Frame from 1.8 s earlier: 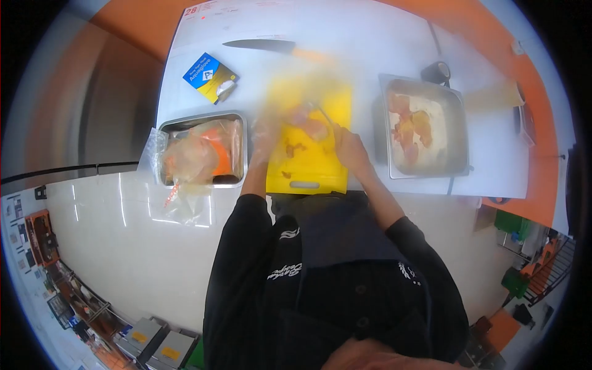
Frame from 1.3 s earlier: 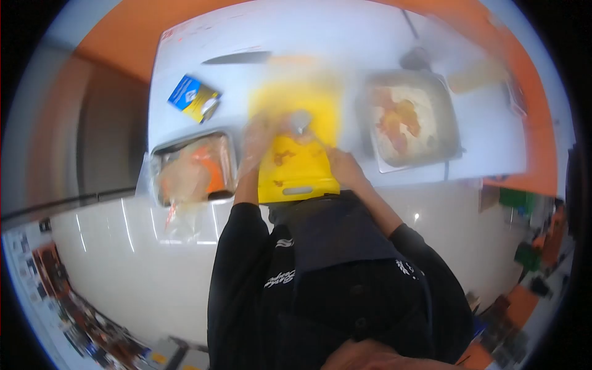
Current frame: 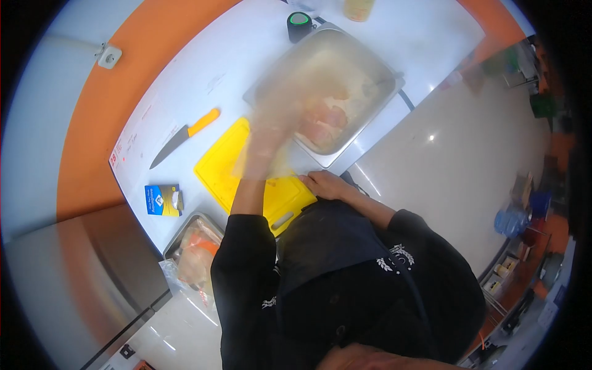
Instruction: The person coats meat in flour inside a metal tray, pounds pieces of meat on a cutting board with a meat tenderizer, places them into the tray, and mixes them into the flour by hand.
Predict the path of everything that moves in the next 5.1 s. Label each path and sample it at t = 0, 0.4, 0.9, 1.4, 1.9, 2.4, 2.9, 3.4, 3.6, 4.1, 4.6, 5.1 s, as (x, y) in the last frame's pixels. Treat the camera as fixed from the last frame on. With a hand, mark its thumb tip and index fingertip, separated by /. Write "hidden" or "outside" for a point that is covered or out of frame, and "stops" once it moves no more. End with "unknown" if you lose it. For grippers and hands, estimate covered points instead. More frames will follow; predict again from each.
metal meat tenderizer: (289, 177) (277, 171) (274, 176) (274, 178) (274, 180) (273, 179) (273, 180) (280, 165) (279, 167) (276, 170) (275, 168) (275, 158)
raw meat piece: hidden hidden hidden hidden (188, 268) (183, 283) (173, 252) (243, 183) (241, 179) (244, 184) (243, 183) (247, 175)
left hand: (307, 104)/(294, 96) (165, 240)/(159, 237) (199, 258)/(196, 253) (186, 251)/(181, 246) (193, 254)/(190, 249) (177, 282)/(180, 277) (169, 254)/(165, 244) (248, 180)/(239, 174) (243, 174)/(241, 173) (235, 180)/(230, 173) (238, 178)/(235, 176) (236, 175)/(223, 171)

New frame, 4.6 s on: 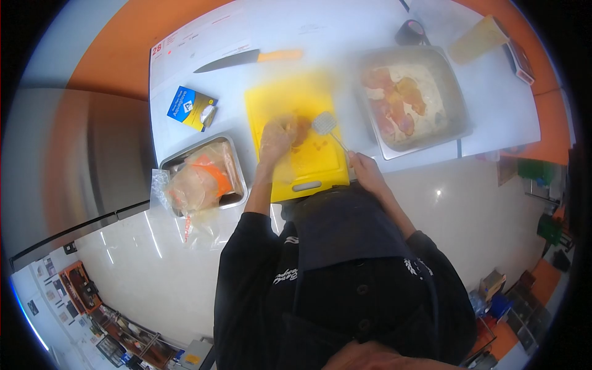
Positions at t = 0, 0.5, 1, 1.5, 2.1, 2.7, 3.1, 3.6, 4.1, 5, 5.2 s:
metal meat tenderizer: (333, 135) (340, 126) (328, 124) (314, 130) (311, 149) (304, 138) (323, 152) (335, 150) (332, 153) (332, 148) (317, 146)
raw meat piece: (299, 130) (305, 126) (300, 127) (303, 126) (303, 129) (306, 130) (306, 129) (305, 129) (355, 87) (417, 76) (417, 76)
left hand: (299, 123)/(293, 120) (296, 120)/(280, 109) (291, 126)/(279, 122) (286, 130)/(277, 127) (275, 133)/(270, 126) (272, 132)/(270, 126) (284, 132)/(275, 132) (301, 131)/(293, 135) (386, 78)/(366, 84) (183, 158)/(172, 151) (156, 210)/(154, 205)
right hand: (352, 153)/(351, 166) (360, 146)/(355, 162) (349, 139)/(349, 147) (333, 144)/(337, 152) (335, 162)/(343, 169) (324, 150)/(332, 157) (347, 161)/(351, 166) (356, 166)/(355, 173) (355, 167)/(354, 176) (351, 162)/(352, 172) (339, 158)/(345, 169)

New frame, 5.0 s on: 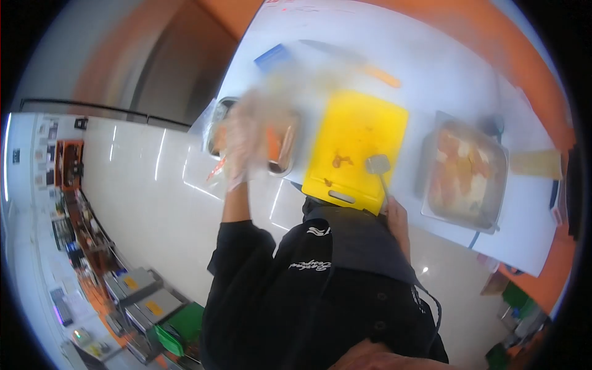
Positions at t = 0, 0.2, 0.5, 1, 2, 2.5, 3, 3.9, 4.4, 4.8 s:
metal meat tenderizer: (382, 178) (373, 169) (348, 159) (289, 148) (264, 134) (269, 140) (323, 144) (382, 154) (382, 143) (367, 164)
yellowish raw meat piece: hidden hidden hidden hidden (231, 131) (216, 139) (245, 127) (361, 146) stops
left hand: (263, 106)/(255, 94) (203, 135)/(203, 130) (254, 136)/(253, 130) (273, 136)/(274, 130) (242, 139)/(243, 136) (198, 127)/(207, 127) (240, 116)/(243, 112) (359, 151)/(352, 149) (344, 151)/(341, 146) (338, 148)/(339, 142)
right hand: (391, 199)/(385, 207) (386, 190)/(383, 202) (363, 181)/(363, 193) (304, 164)/(311, 176) (274, 151)/(282, 153) (276, 155)/(284, 159) (342, 166)/(341, 185) (392, 173)/(390, 182) (389, 173)/(387, 177) (380, 186)/(382, 192)

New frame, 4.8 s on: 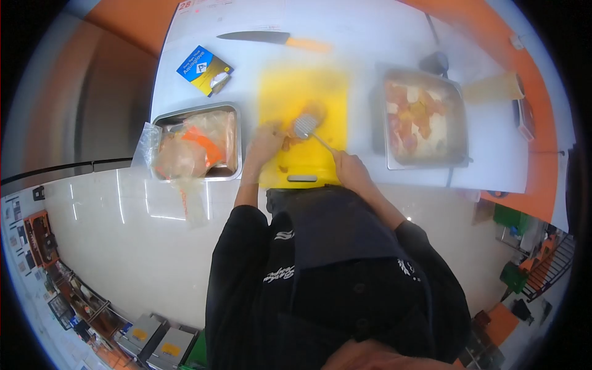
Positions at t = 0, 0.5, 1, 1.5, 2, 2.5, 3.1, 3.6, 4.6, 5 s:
metal meat tenderizer: (316, 137) (305, 140) (325, 143) (327, 158) (323, 148) stops
yellowish raw meat piece: (305, 121) (307, 120) (306, 121) (304, 115) (315, 92) (395, 118) (416, 141) stops
left hand: (282, 131)/(281, 125) (278, 131)/(274, 119) (296, 125)/(288, 121) (307, 116)/(299, 114) (331, 85)/(331, 80) (433, 117)/(432, 111) (437, 134)/(428, 124) (303, 113)/(299, 117) (285, 115)/(288, 123) (280, 117)/(284, 123)
right hand: (337, 154)/(341, 160) (326, 154)/(335, 163) (346, 162)/(348, 167) (351, 174)/(355, 170) (351, 182)/(352, 171) (471, 161)/(467, 156) (468, 145)/(465, 142) (468, 147)/(466, 143) (467, 147)/(467, 146) (481, 146)/(476, 141)

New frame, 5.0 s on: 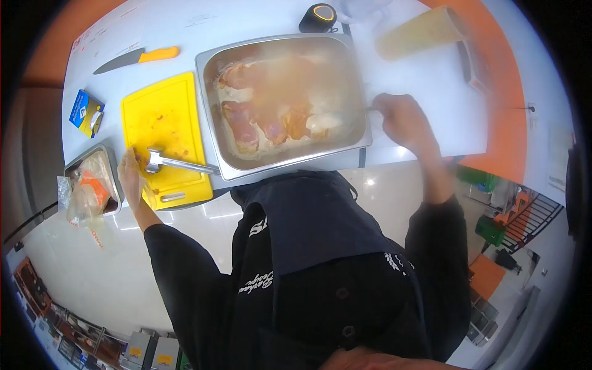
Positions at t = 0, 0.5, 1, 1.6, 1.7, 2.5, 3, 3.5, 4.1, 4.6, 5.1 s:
metal spoon: (342, 116) (341, 112) (335, 117) (344, 120) (355, 118) (328, 126) (313, 130) (326, 113) (337, 101) (341, 101) (314, 109)
right hand: (383, 115)/(375, 108) (371, 112)/(369, 108) (362, 114)/(361, 113) (376, 111)/(370, 111) (387, 103)/(376, 102) (353, 127)/(348, 122) (333, 126)/(330, 126) (356, 112)/(348, 105) (365, 107)/(361, 103) (368, 99)/(364, 96) (347, 113)/(339, 103)

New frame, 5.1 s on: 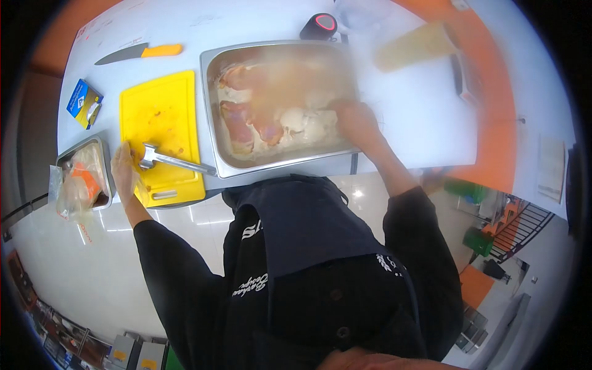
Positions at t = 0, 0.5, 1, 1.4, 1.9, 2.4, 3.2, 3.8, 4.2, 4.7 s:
metal spoon: (311, 113) (303, 108) (310, 106) (331, 115) (323, 131) (325, 119) (291, 137) (265, 143) (280, 136) (266, 133)
right hand: (342, 118)/(335, 109) (320, 105)/(315, 103) (335, 114)/(330, 108) (351, 124)/(346, 116) (345, 132)/(342, 129) (358, 120)/(351, 116) (327, 134)/(315, 127) (276, 137)/(272, 132) (308, 130)/(305, 128) (282, 132)/(277, 132)

